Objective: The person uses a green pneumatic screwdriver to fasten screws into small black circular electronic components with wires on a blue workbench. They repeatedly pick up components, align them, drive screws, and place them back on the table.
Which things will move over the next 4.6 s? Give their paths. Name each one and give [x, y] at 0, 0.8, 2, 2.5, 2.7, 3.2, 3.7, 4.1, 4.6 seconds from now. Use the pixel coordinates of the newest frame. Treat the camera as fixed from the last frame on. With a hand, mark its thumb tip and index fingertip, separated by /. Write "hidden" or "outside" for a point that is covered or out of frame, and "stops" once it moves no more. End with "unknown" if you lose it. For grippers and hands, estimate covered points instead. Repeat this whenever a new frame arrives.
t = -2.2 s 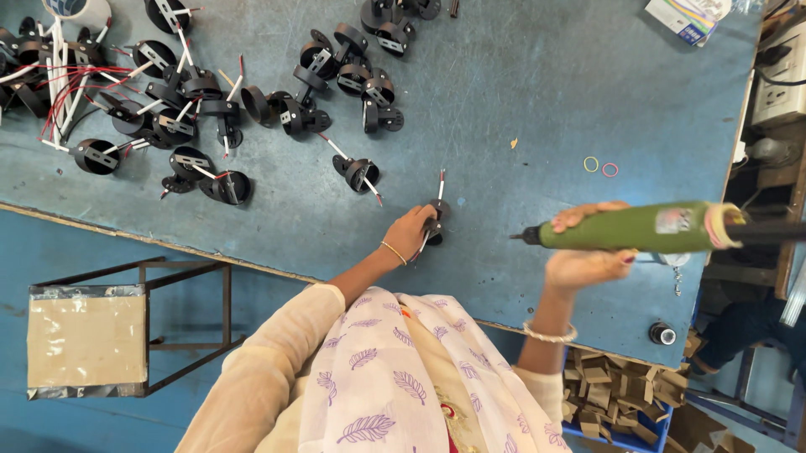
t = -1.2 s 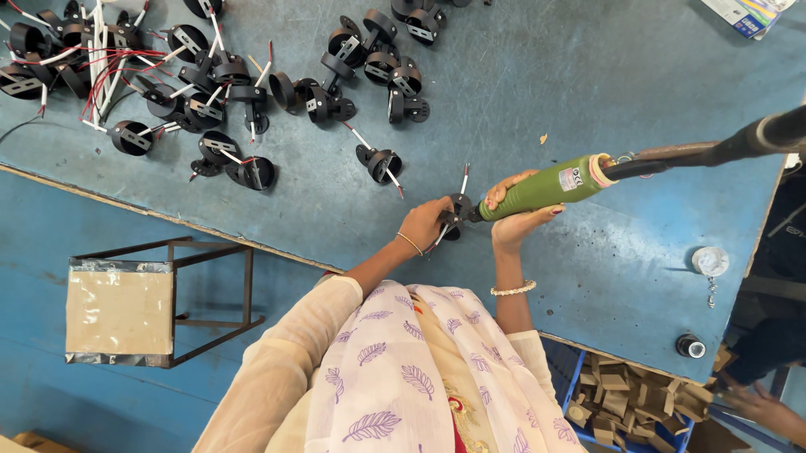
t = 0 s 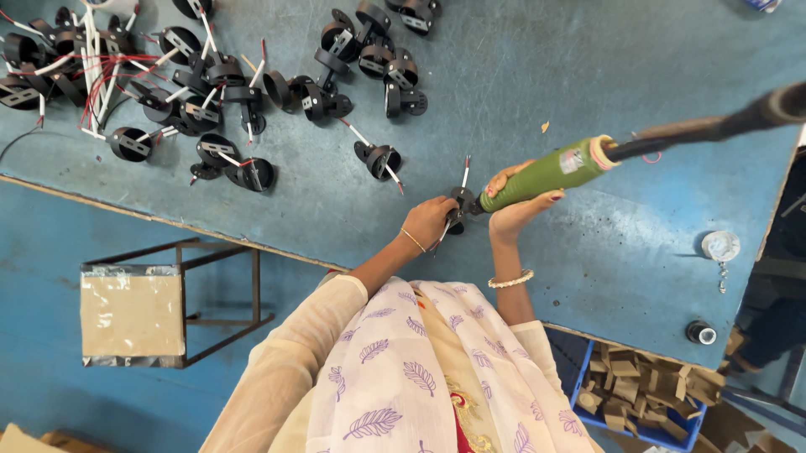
green pneumatic screwdriver: [542, 176] [561, 182] [800, 282] stops
left hand: [450, 215]/[455, 208] [463, 229]/[461, 209] [463, 226]/[463, 207] [464, 217]/[464, 206] [468, 221]/[467, 206] [465, 230]/[469, 207] [465, 229]/[471, 209] [464, 228]/[472, 208] [461, 240]/[468, 214]
right hand: [565, 202]/[519, 176] [576, 207]/[532, 175] [503, 251]/[501, 248] [464, 231]/[471, 222] [468, 230]/[472, 221] [474, 234]/[478, 225] [475, 229]/[483, 224] [476, 227]/[479, 223] [474, 233]/[478, 214]

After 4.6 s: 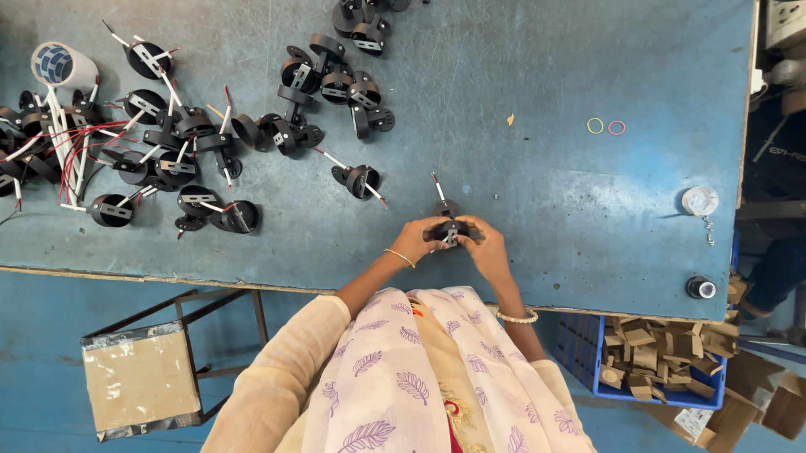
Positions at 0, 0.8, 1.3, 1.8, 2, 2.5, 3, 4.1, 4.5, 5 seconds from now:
black circular component with white wire: [448, 226] [424, 232] [425, 231] [425, 231] [427, 231] [428, 230] [425, 234] [432, 237] stops
left hand: [446, 247]/[449, 220] [431, 245]/[426, 226] [429, 247]/[425, 226] [430, 246]/[425, 226] [429, 246]/[426, 227] [427, 244]/[425, 228] [427, 245]/[422, 229] [426, 251]/[429, 234] stops
right hand: [457, 237]/[458, 218] [439, 250]/[440, 238] [440, 243]/[436, 240] [439, 241]/[435, 238] [439, 241]/[436, 239] [441, 240]/[437, 237] [458, 239]/[454, 236] [446, 243]/[446, 237] stops

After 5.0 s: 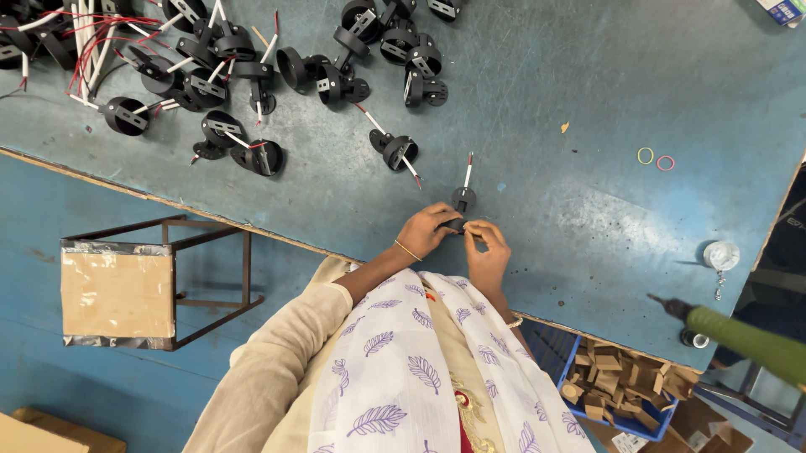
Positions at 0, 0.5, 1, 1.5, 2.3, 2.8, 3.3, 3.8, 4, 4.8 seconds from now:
green pneumatic screwdriver: [756, 345] [756, 345] [756, 345] [756, 345] [756, 345] [756, 345] [756, 345] [756, 345] [756, 345] [744, 283]
right hand: [467, 231]/[469, 225] [465, 236]/[465, 228] [467, 233]/[468, 225] [472, 231]/[470, 222] [470, 226]/[468, 226] [472, 224]/[469, 224] [472, 224]/[469, 224] [570, 243]/[573, 234] [749, 355]/[754, 326] [788, 308]/[772, 264]

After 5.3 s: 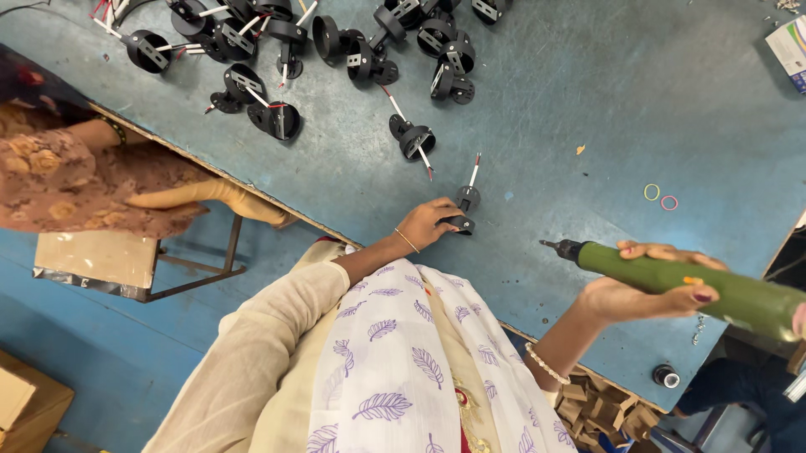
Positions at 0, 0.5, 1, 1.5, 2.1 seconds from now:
green pneumatic screwdriver: [690, 287] [618, 264] [571, 235] [567, 233] [563, 236]
right hand: [706, 302]/[704, 261] [617, 259]/[637, 240] [565, 228]/[584, 212] [560, 231]/[573, 212] [553, 236]/[565, 215]

